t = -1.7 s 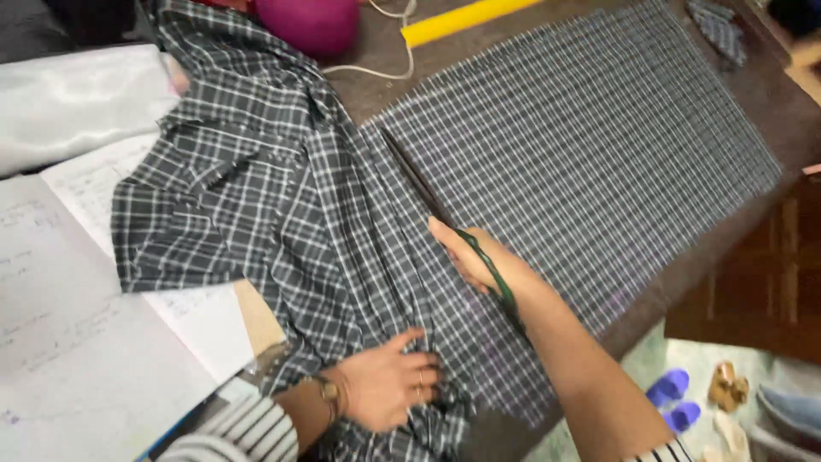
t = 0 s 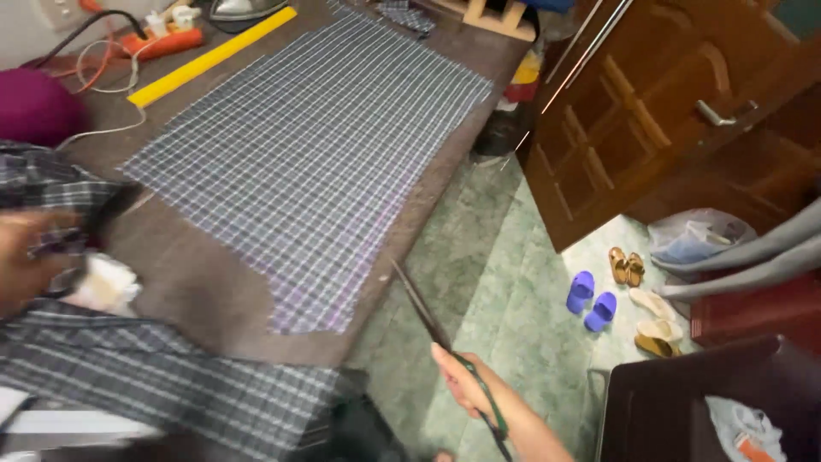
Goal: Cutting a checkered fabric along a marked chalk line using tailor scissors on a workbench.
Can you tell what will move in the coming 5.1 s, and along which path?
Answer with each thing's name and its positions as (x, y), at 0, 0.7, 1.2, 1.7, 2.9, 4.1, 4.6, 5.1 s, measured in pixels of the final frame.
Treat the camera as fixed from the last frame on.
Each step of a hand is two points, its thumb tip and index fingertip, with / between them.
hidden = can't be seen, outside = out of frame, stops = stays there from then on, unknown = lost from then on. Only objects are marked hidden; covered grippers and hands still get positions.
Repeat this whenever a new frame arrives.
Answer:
green-handled tailor scissors: (449, 349) (577, 276) (555, 181) (499, 66) (466, 52) (550, 105) (543, 114) (541, 118)
large bunched checkered fabric: (115, 334) (219, 369) hidden hidden hidden hidden hidden hidden
left hand: (67, 256)/(71, 219) (310, 374)/(285, 373) unknown
right hand: (433, 343)/(460, 377) (562, 279)/(585, 293) (555, 187)/(547, 190) (496, 78)/(503, 76) (477, 60)/(472, 48) (551, 98)/(548, 119) (544, 106)/(544, 127) (539, 118)/(546, 129)

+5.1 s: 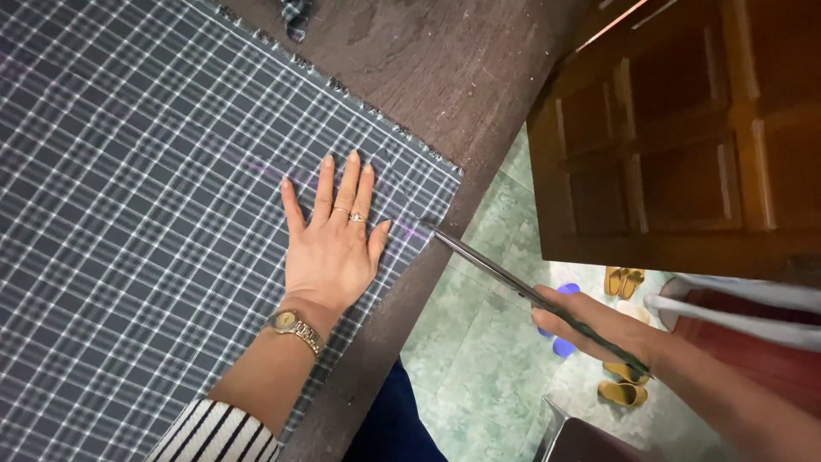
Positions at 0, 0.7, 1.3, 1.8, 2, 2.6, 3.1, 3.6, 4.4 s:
green-handled tailor scissors: (539, 300) (533, 307) (501, 327) (482, 331) (481, 332) (473, 322) (463, 305) (461, 291) (477, 269)
left hand: (390, 223)/(369, 167) (389, 225)/(385, 175) (388, 225)/(382, 172) (386, 225)/(381, 173) (388, 225)/(382, 173) (389, 225)/(374, 170) (388, 223)/(370, 168) stops
right hand: (532, 314)/(545, 332) (521, 317)/(544, 338) (484, 327)/(511, 362) (457, 323)/(491, 363) (457, 323)/(494, 363) (452, 308)/(478, 354) (437, 293)/(472, 335) (437, 277)/(473, 321) (460, 269)/(477, 303)

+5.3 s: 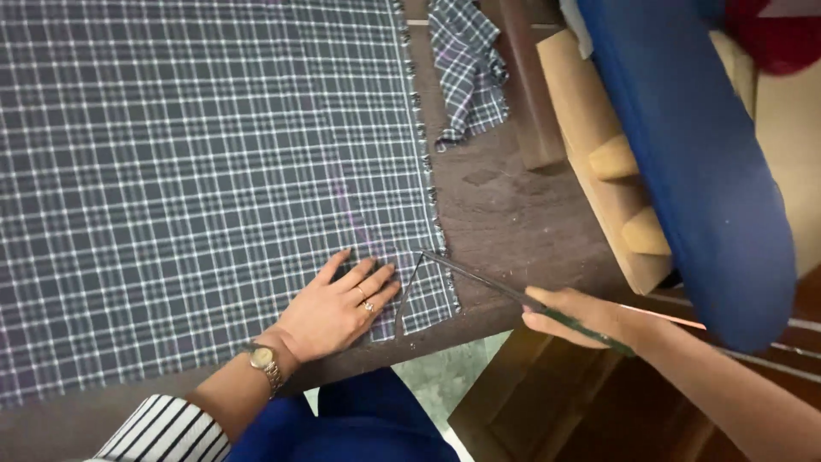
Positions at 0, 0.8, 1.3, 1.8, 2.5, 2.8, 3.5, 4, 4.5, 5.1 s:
green-handled tailor scissors: (529, 302) (521, 277) (522, 282) (496, 284) (484, 304) (477, 310) (448, 319) (447, 329) (431, 316) (407, 314)
left hand: (379, 309)/(395, 284) (378, 309)/(398, 281) (379, 314)/(400, 280) (379, 309)/(399, 281) (376, 310)/(398, 281) (375, 310)/(397, 280) (378, 315)/(387, 281) (342, 293)/(356, 267) (305, 249)/(333, 216) (302, 248)/(331, 216)
right hand: (521, 313)/(530, 318) (512, 290)/(514, 279) (514, 298)/(517, 271) (491, 297)/(514, 296) (474, 308)/(496, 323) (462, 311)/(486, 339) (435, 327)/(445, 345) (430, 339)/(455, 358) (413, 321)/(418, 345) (386, 314)/(395, 313)

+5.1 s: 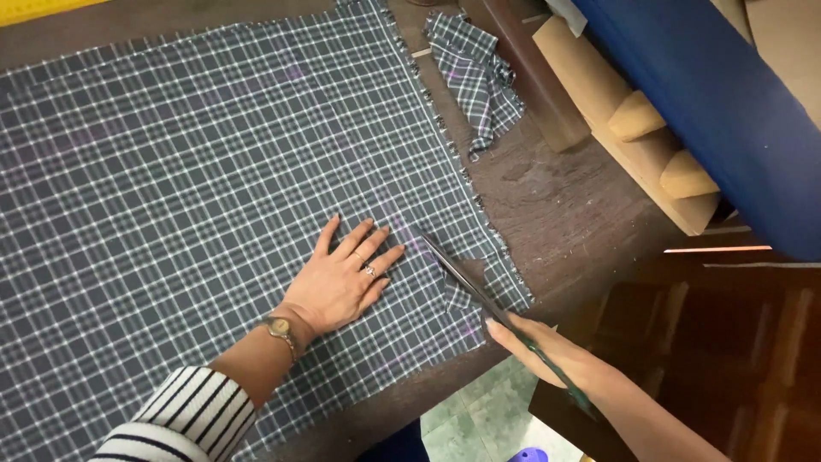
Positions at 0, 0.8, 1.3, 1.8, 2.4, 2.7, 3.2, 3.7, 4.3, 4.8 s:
green-handled tailor scissors: (500, 316) (465, 301) (455, 294) (437, 272) (439, 260) (420, 234) (425, 238) (406, 217) (386, 185) (383, 178)
left hand: (387, 285)/(403, 248) (382, 283)/(393, 249) (382, 285)/(391, 249) (383, 283)/(393, 248) (383, 282)/(394, 248) (384, 282)/(393, 247) (345, 207)/(342, 161) (317, 111)/(299, 63) (309, 106)/(290, 59) (310, 106)/(285, 57)
right hand: (488, 320)/(484, 319) (448, 301)/(459, 304) (441, 298)/(447, 317) (416, 266)/(421, 277) (423, 259)/(436, 294) (396, 231)/(406, 238) (406, 236)/(426, 250) (385, 213)/(405, 238) (361, 175)/(387, 204) (364, 177)/(392, 218)

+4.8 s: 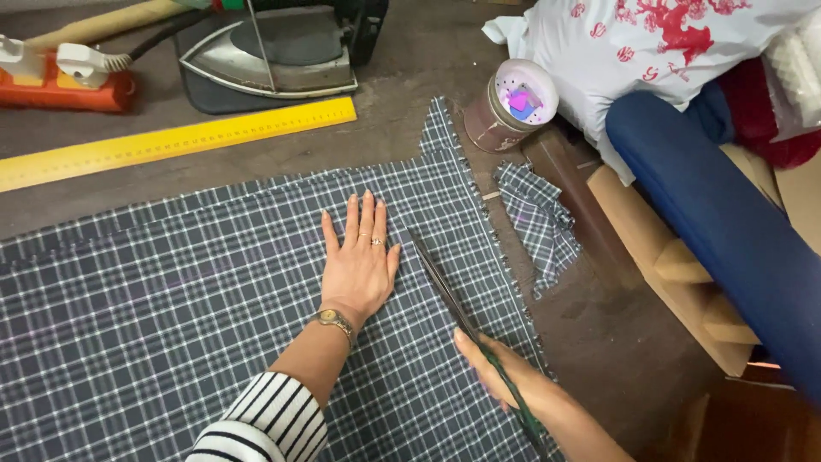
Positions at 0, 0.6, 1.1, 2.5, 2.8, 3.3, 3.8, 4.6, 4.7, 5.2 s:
green-handled tailor scissors: (470, 330) (448, 307) (438, 293) (422, 273) (435, 280) (620, 312) (634, 179) (481, 130) (476, 133) (487, 144)
checkered fabric offcut strip: hidden hidden hidden (463, 242) (463, 242) (473, 269) (566, 216) (546, 174) stops
left hand: (399, 248)/(383, 204) (398, 250)/(379, 206) (378, 224)/(366, 182) (378, 226)/(369, 183) (382, 226)/(373, 185) (454, 271)/(459, 246) (566, 239)/(564, 206) (410, 235)/(395, 200) (412, 234)/(396, 197) (412, 230)/(396, 192)
right hand: (453, 329)/(475, 370) (430, 304)/(463, 338) (415, 285)/(424, 297) (396, 257)/(416, 274) (417, 275)/(427, 306) (603, 317)/(637, 344) (621, 208)/(634, 212) (480, 150)/(476, 147) (482, 146)/(470, 134) (486, 142)/(507, 164)

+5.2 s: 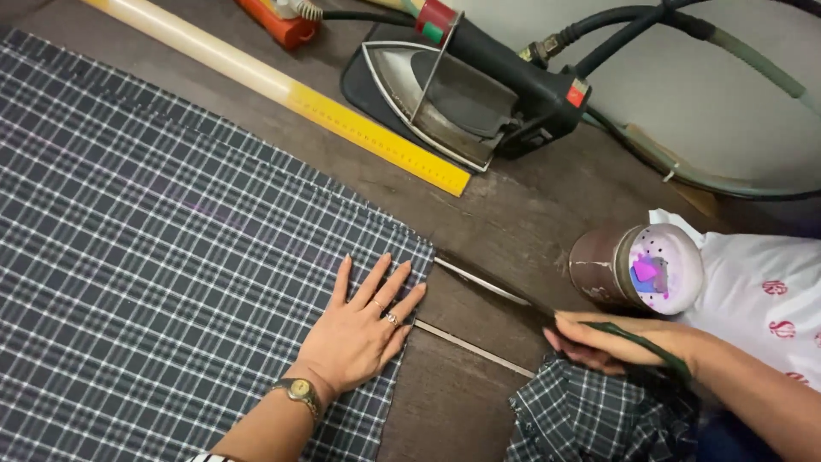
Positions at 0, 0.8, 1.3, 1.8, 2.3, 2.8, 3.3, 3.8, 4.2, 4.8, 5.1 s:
green-handled tailor scissors: (554, 318) (534, 297) (530, 294) (527, 296) (526, 295) (527, 292) (516, 289) (508, 285) (502, 279) (479, 273) (472, 271)
right hand: (554, 317)/(558, 355) (521, 304)/(523, 285) (522, 305)/(527, 288) (518, 307)/(520, 282) (518, 306)/(524, 285) (518, 305)/(529, 285) (503, 301)/(510, 277) (492, 295)/(525, 311) (503, 301)/(505, 269) (469, 286)/(479, 262) (457, 280)/(480, 298)

